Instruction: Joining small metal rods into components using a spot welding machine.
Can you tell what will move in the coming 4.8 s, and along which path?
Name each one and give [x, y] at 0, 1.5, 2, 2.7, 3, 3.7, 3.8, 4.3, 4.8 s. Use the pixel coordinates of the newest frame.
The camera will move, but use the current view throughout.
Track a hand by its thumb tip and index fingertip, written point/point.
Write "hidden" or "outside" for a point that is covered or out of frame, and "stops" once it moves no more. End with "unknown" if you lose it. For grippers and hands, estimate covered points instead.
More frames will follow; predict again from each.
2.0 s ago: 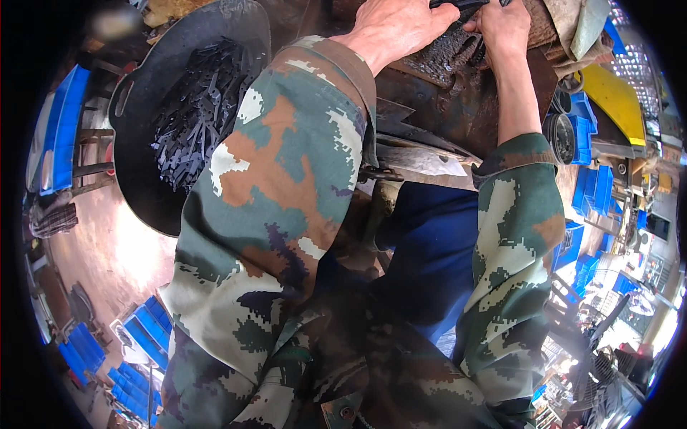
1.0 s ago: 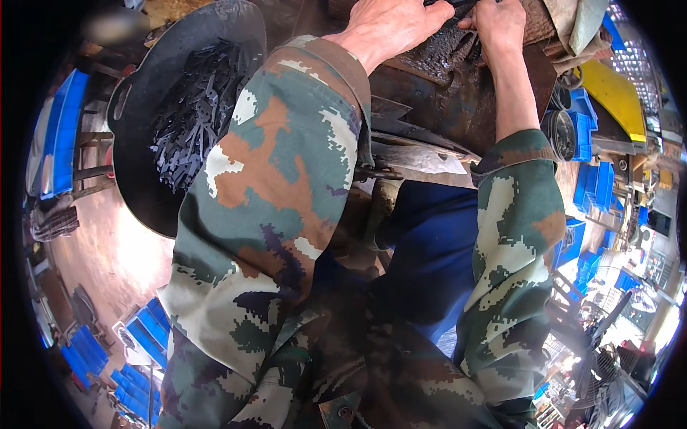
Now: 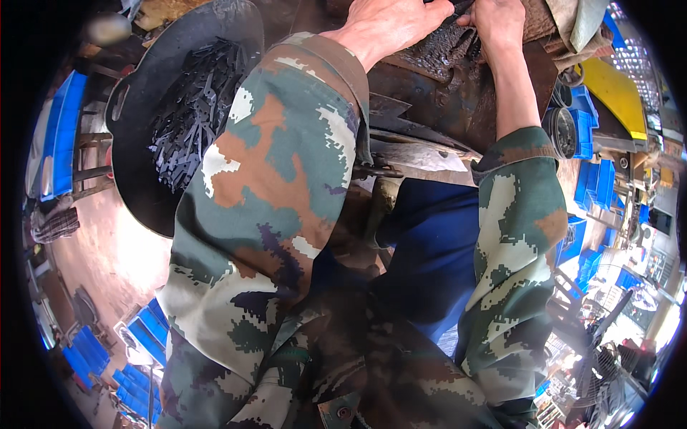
metal clamp jig with lever handle: [445, 44] [439, 44] [416, 52] [420, 98] stops
bunch of dark metal strips with bright tips: [473, 47] [469, 43] [499, 96] [501, 105] [496, 91] [503, 104] [510, 109] [503, 110] [447, 173]
small bunch of dark metal strips: hidden outside outside [399, 39] outside [407, 17] [405, 34] [411, 48] [389, 0]
single bent shiny metal strip: hidden hidden hidden [432, 61] [432, 61] [481, 60] [490, 70] [503, 82] hidden
left hand: [447, 3]/outside outside outside [388, 48]/[380, 46] [409, 18]/[406, 23] [391, 26]/[389, 36] [387, 39]/[384, 47] [396, 46]/[400, 47] [382, 14]/[375, 23]
right hand: outside outside [462, 63]/[459, 53] [470, 95]/[460, 86] [492, 49]/[483, 47] [514, 52]/[498, 51] [528, 60]/[510, 57] [531, 65]/[512, 65] [448, 177]/[435, 148]

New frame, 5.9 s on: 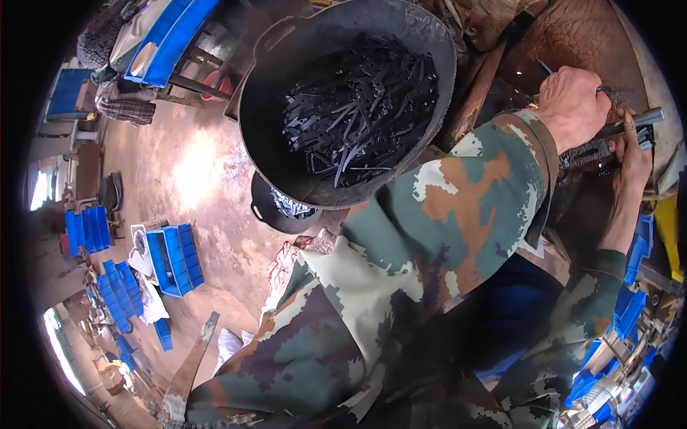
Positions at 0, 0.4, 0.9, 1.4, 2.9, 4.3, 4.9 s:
metal clamp jig with lever handle: [588, 148] [569, 127] [570, 130] [568, 129] [582, 168] stops
bunch of dark metal strips with bright tips: [640, 142] [614, 160] [608, 155] [606, 154] [595, 323] [483, 381] [485, 415]
small bunch of dark metal strips: [603, 89] [439, 32] hidden hidden hidden hidden hidden
small bunch of dark metal strips: hidden hidden [351, 92] [349, 70] [624, 289] [551, 384] [563, 370]
left hand: [600, 98]/[591, 99] [450, 54]/[437, 48] [356, 100]/[346, 94] [361, 58]/[369, 59] [617, 309]/[620, 303] [546, 392]/[545, 382] [556, 373]/[554, 368]
right hand: [626, 115]/[623, 109] [624, 112]/[623, 108] [622, 108]/[615, 104] [620, 108]/[619, 114] [569, 333]/[570, 328] [473, 384]/[471, 383] [471, 428]/[472, 425]

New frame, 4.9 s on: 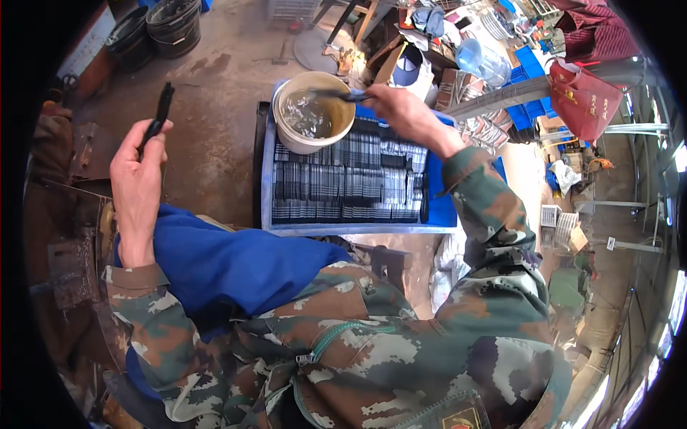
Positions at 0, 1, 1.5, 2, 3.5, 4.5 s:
metal clamp jig with lever handle: [73, 272] [73, 272] [73, 272] [73, 272] hidden [59, 256]
bunch of dark metal strips with bright tips: [346, 97] [420, 196] [419, 191] [419, 187] hidden hidden
left hand: [163, 129]/[170, 127] [45, 254]/[48, 236] unknown
right hand: [374, 105]/[372, 102] [417, 188]/[419, 186] [417, 189]/[421, 182] [417, 182]/[420, 173] [427, 133]/[423, 127] unknown

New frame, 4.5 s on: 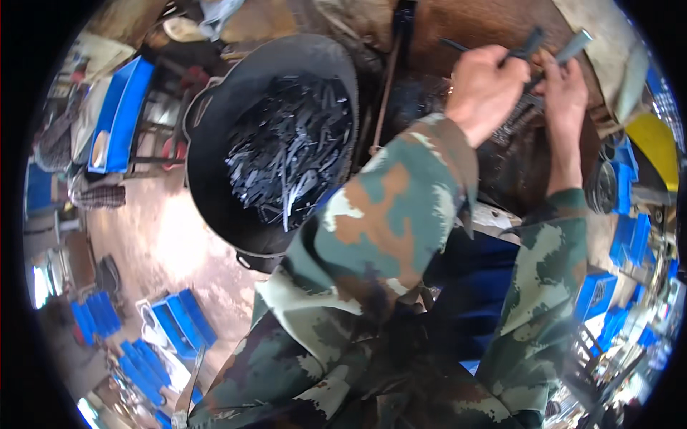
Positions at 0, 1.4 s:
metal clamp jig with lever handle: [524, 99] [477, 88]
small bunch of dark metal strips: [522, 51] [542, 76]
left hand: [519, 69]/[520, 79] [539, 91]/[530, 97]

